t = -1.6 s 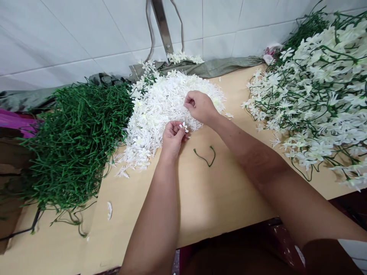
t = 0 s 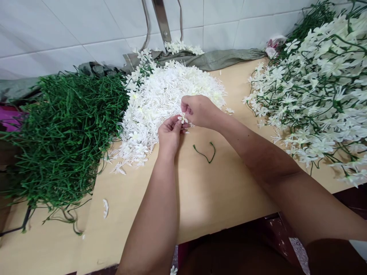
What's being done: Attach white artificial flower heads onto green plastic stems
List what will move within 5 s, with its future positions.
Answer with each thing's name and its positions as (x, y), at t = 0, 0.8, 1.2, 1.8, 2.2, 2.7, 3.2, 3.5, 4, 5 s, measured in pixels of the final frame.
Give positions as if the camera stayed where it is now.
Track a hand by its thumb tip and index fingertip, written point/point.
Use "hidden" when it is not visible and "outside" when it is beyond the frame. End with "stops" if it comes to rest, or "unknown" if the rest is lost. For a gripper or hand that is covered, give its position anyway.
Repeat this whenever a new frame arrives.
green forked plastic stem: (209, 161) (209, 161) (209, 161) (209, 161) (209, 161) (209, 161) (209, 161) (193, 148) (192, 142) (187, 138)
white flower head: (183, 118) (179, 120) (177, 120) (177, 119) (213, 144) (203, 138) (200, 123) (197, 124) (201, 123) (193, 126)
left hand: (186, 116)/(182, 116) (184, 117)/(177, 116) (180, 114)/(175, 119) (180, 112)/(174, 122) (197, 122)/(190, 128) (195, 123)/(190, 129) (199, 144)/(187, 148) (189, 142)/(188, 143) (189, 130)/(186, 130) (192, 127)/(187, 128)
right hand: (189, 114)/(183, 115) (184, 117)/(182, 114) (180, 118)/(180, 114) (176, 117)/(180, 114) (210, 144)/(215, 144) (206, 136)/(206, 137) (190, 125)/(201, 123) (190, 126)/(199, 122) (199, 123)/(204, 121) (188, 127)/(196, 125)

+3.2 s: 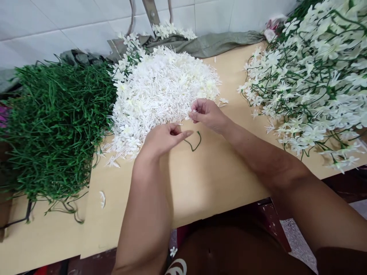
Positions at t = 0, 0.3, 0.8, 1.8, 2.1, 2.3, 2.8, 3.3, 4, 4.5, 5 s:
green forked plastic stem: (193, 149) (180, 141) (177, 135) (175, 131) (175, 132) (174, 134) (174, 134) (176, 134) (175, 135) (175, 136) (182, 138)
white flower head: (192, 115) (189, 116) (191, 115) (184, 118) (184, 119) (183, 119) (182, 121) (186, 117) (183, 122) (183, 117) (181, 116)
left hand: (191, 137)/(179, 141) (182, 135)/(181, 136) (181, 122)/(179, 123) (184, 120)/(179, 121) (185, 119)/(179, 120) (185, 119)/(179, 120) (185, 121)/(179, 122) (186, 114)/(180, 123) (185, 118)/(178, 126) (186, 111)/(180, 125) (187, 109)/(180, 124)
right hand: (182, 118)/(192, 115) (182, 118)/(191, 114) (189, 114)/(195, 113) (179, 120)/(188, 117) (177, 122)/(187, 118) (177, 121)/(187, 118) (174, 124)/(185, 119) (180, 119)/(187, 115) (174, 125)/(184, 120) (179, 121)/(186, 117) (172, 119)/(184, 115)

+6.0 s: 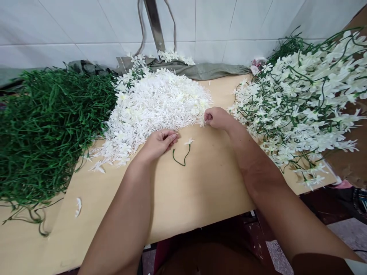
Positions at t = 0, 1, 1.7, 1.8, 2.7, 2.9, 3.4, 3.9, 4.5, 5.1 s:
white flower head: (189, 142) (189, 142) (189, 142) (189, 142) (189, 142) (189, 142) (189, 142) (189, 142) (189, 142) (197, 151)
white flower head: hidden (195, 110) (170, 120) (166, 121) (165, 121) (165, 123) (165, 124) (164, 122) (161, 123) (165, 120)
left hand: (182, 136)/(180, 139) (176, 127)/(175, 130) (170, 122)/(168, 119) (170, 121)/(165, 121) (168, 120)/(162, 125) (168, 120)/(163, 125) (164, 119)/(161, 122) (168, 119)/(163, 122) (165, 117)/(160, 125) (176, 148)/(173, 150)
right hand: (210, 124)/(205, 123) (195, 113)/(194, 111) (168, 124)/(176, 124) (166, 126)/(172, 127) (173, 120)/(170, 118) (174, 121)/(168, 120) (170, 124)/(165, 123) (168, 122)/(168, 118) (161, 121)/(164, 120) (157, 121)/(164, 119)

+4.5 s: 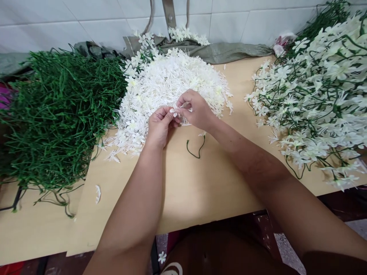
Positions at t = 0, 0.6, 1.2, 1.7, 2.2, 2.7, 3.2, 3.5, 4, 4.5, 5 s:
green forked plastic stem: (198, 157) (192, 153) (181, 137) (180, 137) (177, 139) (177, 137) (180, 138) (177, 138) (179, 139) (178, 138) (177, 136)
white flower head: (202, 134) (212, 143) (190, 134) (190, 133) (186, 136) (188, 134) (190, 135) (186, 135) (192, 139) (188, 136) (186, 134)
white flower head: (175, 112) (179, 108) (182, 115) (179, 117) (178, 120) (178, 123) (179, 124) (181, 122) (181, 120) (180, 120) (178, 125)
left hand: (180, 105)/(174, 114) (190, 139)/(187, 140) (184, 118)/(177, 123) (181, 114)/(174, 123) (178, 120)/(172, 126) (177, 122)/(173, 126) (178, 123)/(175, 127) (183, 117)/(176, 126) (182, 117)/(179, 127) (183, 115)/(176, 125) (180, 123)/(175, 129)
right hand: (175, 109)/(178, 109) (170, 110)/(178, 107) (177, 118)/(184, 115) (174, 122)/(182, 115) (172, 124)/(181, 119) (172, 127)/(181, 121) (172, 127)/(182, 122) (179, 124)/(182, 121) (180, 122)/(182, 118) (177, 122)/(181, 119) (173, 130)/(181, 123)

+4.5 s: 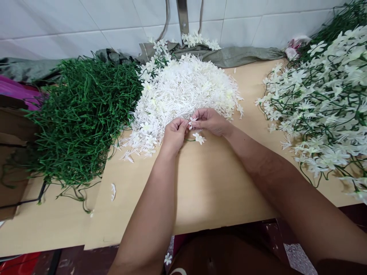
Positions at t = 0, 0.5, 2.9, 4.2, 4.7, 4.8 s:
white flower head: hidden hidden (229, 85) (196, 124) stops
left hand: (194, 118)/(187, 127) (191, 125)/(187, 131) unknown
right hand: (191, 125)/(193, 122) (185, 133)/(193, 126) (232, 90)/(228, 90) (208, 119)/(208, 115) (209, 115)/(205, 116) (208, 116)/(203, 115)

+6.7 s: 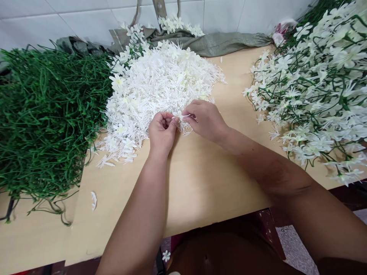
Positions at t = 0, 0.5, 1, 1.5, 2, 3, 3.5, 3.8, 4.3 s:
white flower head: (179, 117) (182, 119) (182, 118) (179, 118) (179, 119) (183, 119) (177, 127) (176, 129) (174, 133)
green forked plastic stem: hidden hidden hidden hidden hidden outside (164, 154) stops
left hand: (182, 116)/(172, 118) (182, 118)/(176, 120) (183, 119)/(178, 122) (184, 114)/(176, 118) (173, 118)/(172, 119) outside (179, 130)/(175, 136) (180, 132)/(175, 138) (180, 134)/(173, 141)
right hand: (187, 116)/(182, 118) (188, 114)/(184, 120) (184, 117)/(182, 123) (183, 118)/(183, 119) (180, 121)/(182, 119) (175, 121)/(181, 117) (173, 133)/(181, 128) (170, 134)/(180, 130) (172, 135)/(179, 133)

